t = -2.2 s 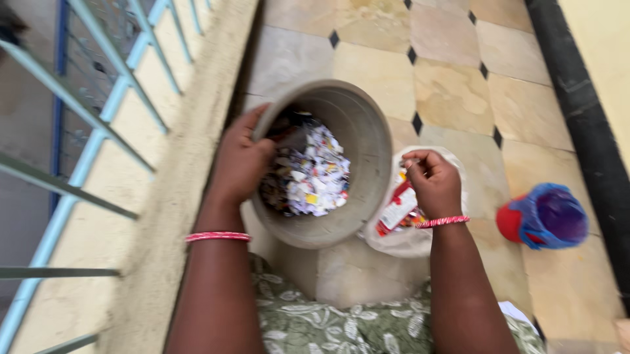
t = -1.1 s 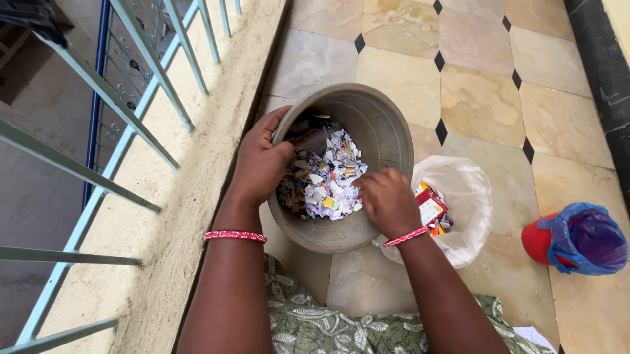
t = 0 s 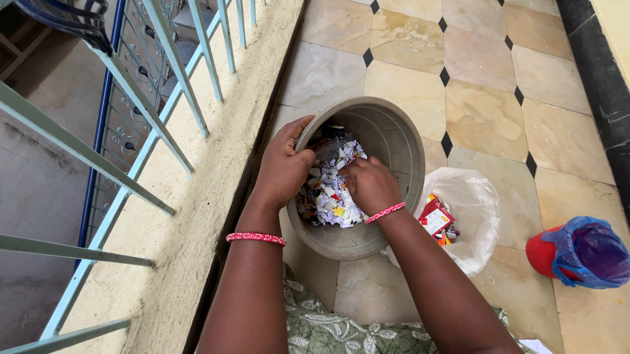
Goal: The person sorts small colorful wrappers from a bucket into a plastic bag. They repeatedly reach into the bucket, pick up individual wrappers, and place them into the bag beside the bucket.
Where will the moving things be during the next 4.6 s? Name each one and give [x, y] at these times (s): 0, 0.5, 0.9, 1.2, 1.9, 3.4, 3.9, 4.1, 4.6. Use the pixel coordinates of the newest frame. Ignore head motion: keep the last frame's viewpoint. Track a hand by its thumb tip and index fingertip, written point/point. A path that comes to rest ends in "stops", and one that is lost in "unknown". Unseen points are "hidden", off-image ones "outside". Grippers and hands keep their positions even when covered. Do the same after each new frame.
thin white wrapper scrap: hidden hidden [357, 178] [378, 179] [455, 195] hidden hidden hidden hidden
right hand: [347, 182]/[342, 176] [352, 182]/[347, 177] [361, 181]/[353, 176] [380, 178]/[378, 174] [456, 195]/[464, 193] [342, 181]/[329, 167] [341, 185]/[332, 175] [340, 185]/[337, 177] [347, 180]/[344, 174]

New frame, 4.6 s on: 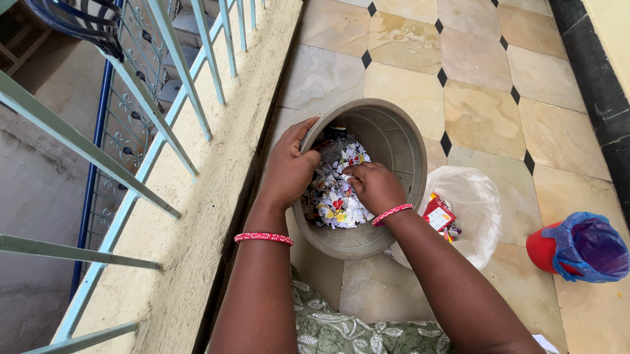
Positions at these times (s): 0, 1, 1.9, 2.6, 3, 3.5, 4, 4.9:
small red and white wrapper scrap: [346, 177] [443, 202] hidden hidden hidden hidden hidden hidden
small white wrapper scrap: hidden hidden hidden hidden [358, 210] [359, 203] [360, 198] [389, 189]
right hand: [349, 181]/[346, 174] [451, 206]/[447, 201] [378, 209]/[373, 199] [354, 219]/[351, 206] [355, 214]/[356, 205] [365, 207]/[359, 199] [366, 203]/[362, 196] [394, 194]/[396, 188]

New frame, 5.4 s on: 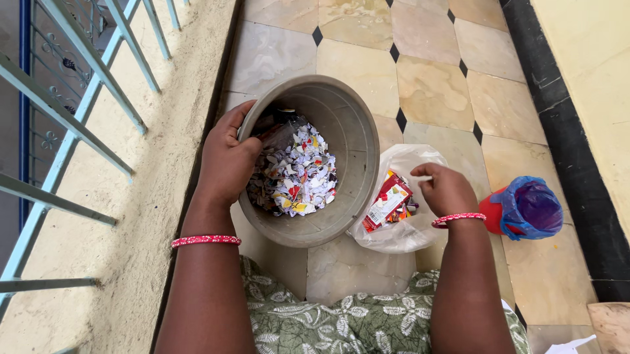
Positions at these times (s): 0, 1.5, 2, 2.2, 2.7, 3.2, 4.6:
small orange wrapper scrap: hidden [311, 195] [345, 174] [389, 162] [417, 172] hidden hidden
right hand: [422, 184]/[417, 175] [311, 198]/[312, 192] [344, 178]/[343, 173] [388, 165]/[388, 159] [416, 175]/[417, 169] [415, 179]/[415, 176] [286, 209]/[278, 188]

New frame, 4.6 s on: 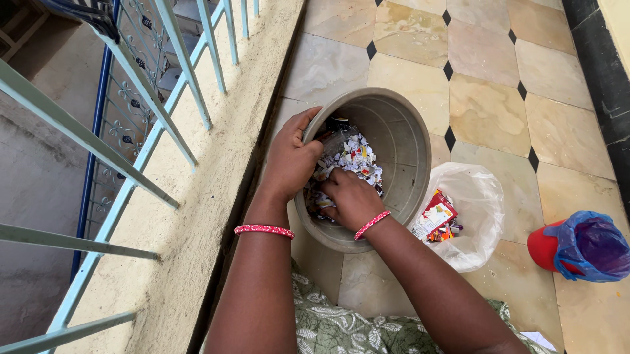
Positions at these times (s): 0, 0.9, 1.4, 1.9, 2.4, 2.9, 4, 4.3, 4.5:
pale orange and white wrapper piece: hidden hidden [357, 185] [357, 180] [414, 171] [439, 189] hidden hidden hidden
right hand: [328, 212]/[323, 191] [357, 186]/[348, 179] [354, 187]/[353, 182] [364, 179]/[365, 176] [422, 173]/[425, 168] [451, 196]/[450, 191] [386, 182]/[378, 173] [388, 179]/[377, 169] [387, 184]/[380, 178]

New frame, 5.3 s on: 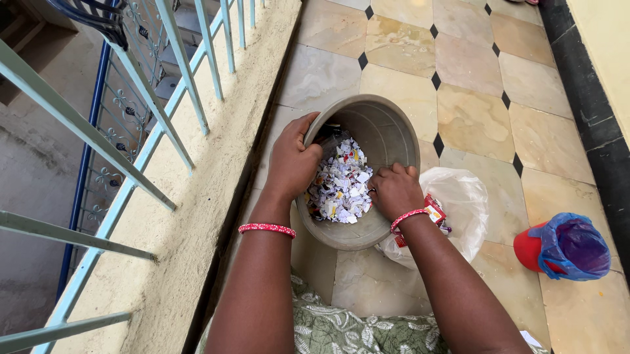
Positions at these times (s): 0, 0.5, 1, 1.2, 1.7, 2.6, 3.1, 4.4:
grey plastic bucket: [357, 172] [360, 172] [358, 172] [349, 162] [403, 213] [479, 240] [460, 188] [351, 183]
tiny dark and white wrapper scrap: [371, 190] [425, 183] hidden hidden hidden hidden hidden hidden
left hand: [313, 151]/[317, 116] [315, 150]/[317, 114] [309, 153]/[309, 114] [295, 157]/[290, 115] [320, 208]/[314, 148] [370, 294]/[370, 204] [361, 216]/[352, 121] [314, 124]/[321, 89]
right hand: [373, 193]/[373, 188] [427, 188]/[428, 184] [463, 209]/[464, 197] [478, 214]/[478, 201] [486, 241]/[489, 222] [538, 253]/[554, 210] [523, 211]/[533, 171] [409, 141]/[405, 108]

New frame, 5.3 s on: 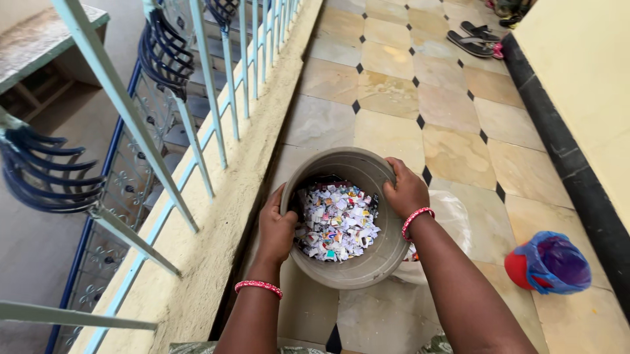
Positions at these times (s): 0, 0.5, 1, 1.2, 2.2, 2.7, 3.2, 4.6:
right hand: [387, 182]/[388, 160] [374, 198]/[370, 196] [379, 204]/[377, 204] [405, 200]/[402, 197] [369, 206]/[363, 200] [364, 219]/[357, 216] [368, 227]/[356, 223] [366, 230]/[366, 229]

